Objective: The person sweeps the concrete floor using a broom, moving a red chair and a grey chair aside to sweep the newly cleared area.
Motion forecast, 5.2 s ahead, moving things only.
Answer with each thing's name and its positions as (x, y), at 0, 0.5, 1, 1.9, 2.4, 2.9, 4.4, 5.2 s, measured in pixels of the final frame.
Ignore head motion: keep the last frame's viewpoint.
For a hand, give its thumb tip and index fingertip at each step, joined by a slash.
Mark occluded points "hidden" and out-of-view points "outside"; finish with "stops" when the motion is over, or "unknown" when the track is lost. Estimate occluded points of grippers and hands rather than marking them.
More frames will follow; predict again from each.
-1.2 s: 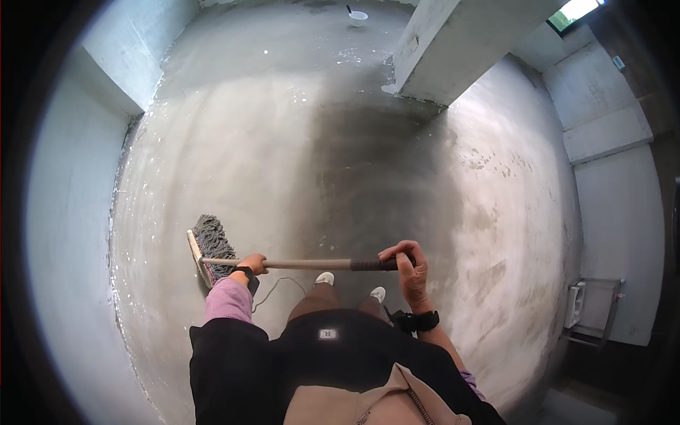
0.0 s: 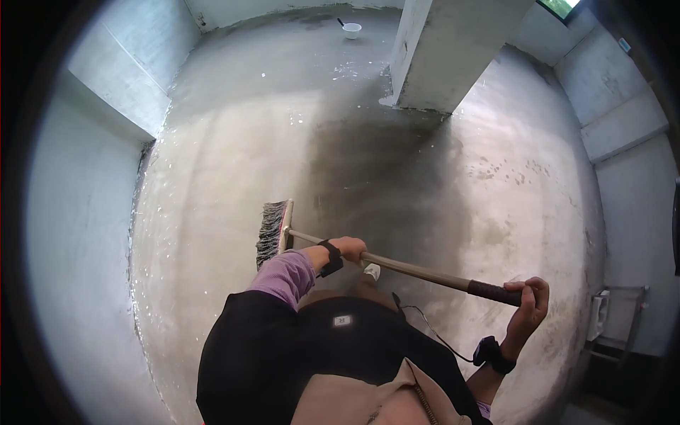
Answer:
wooden-handled broom with grey string head: (374, 258) (458, 250) (363, 215) (257, 205) (302, 170) (433, 172) (269, 121) (365, 101)
left hand: (360, 268)/(361, 259) (439, 259)/(440, 254) (354, 231)/(358, 226) (257, 235)/(256, 231) (294, 202)/(290, 199) (412, 192)/(412, 188) (260, 154)/(262, 152) (349, 127)/(351, 126)
right hand: (530, 288)/(528, 282) (586, 325)/(589, 315) (509, 247)/(506, 241) (325, 143)/(319, 143) (416, 126)/(412, 123) (566, 207)/(563, 202) (349, 85)/(345, 86) (465, 97)/(460, 97)

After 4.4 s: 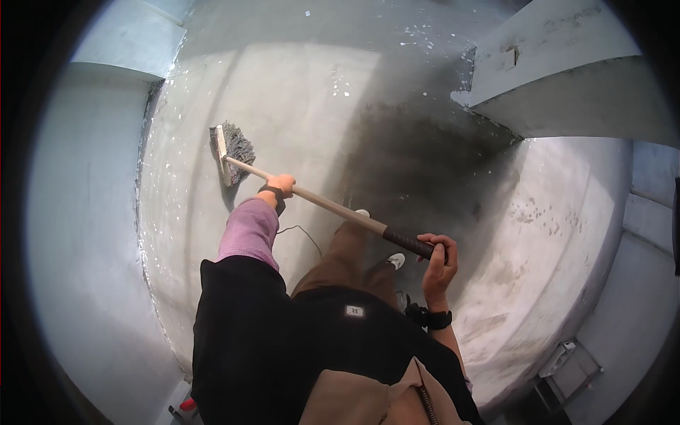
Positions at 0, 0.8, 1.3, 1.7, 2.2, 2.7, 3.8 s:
wooden-handled broom with grey string head: (305, 193) (451, 218) (538, 309) (547, 330) (495, 297) (441, 306) (547, 359)
left hand: (290, 196)/(292, 189) (413, 199)/(416, 194) (517, 292)/(517, 288) (529, 318)/(528, 313) (472, 284)/(471, 278) (404, 287)/(401, 280) (533, 346)/(533, 340)
right hand: (443, 245)/(437, 240) (546, 315)/(544, 309) (567, 393)/(568, 387) (587, 405)/(591, 398) (582, 347)/(582, 341) (539, 333)/(536, 331) (589, 404)/(592, 399)

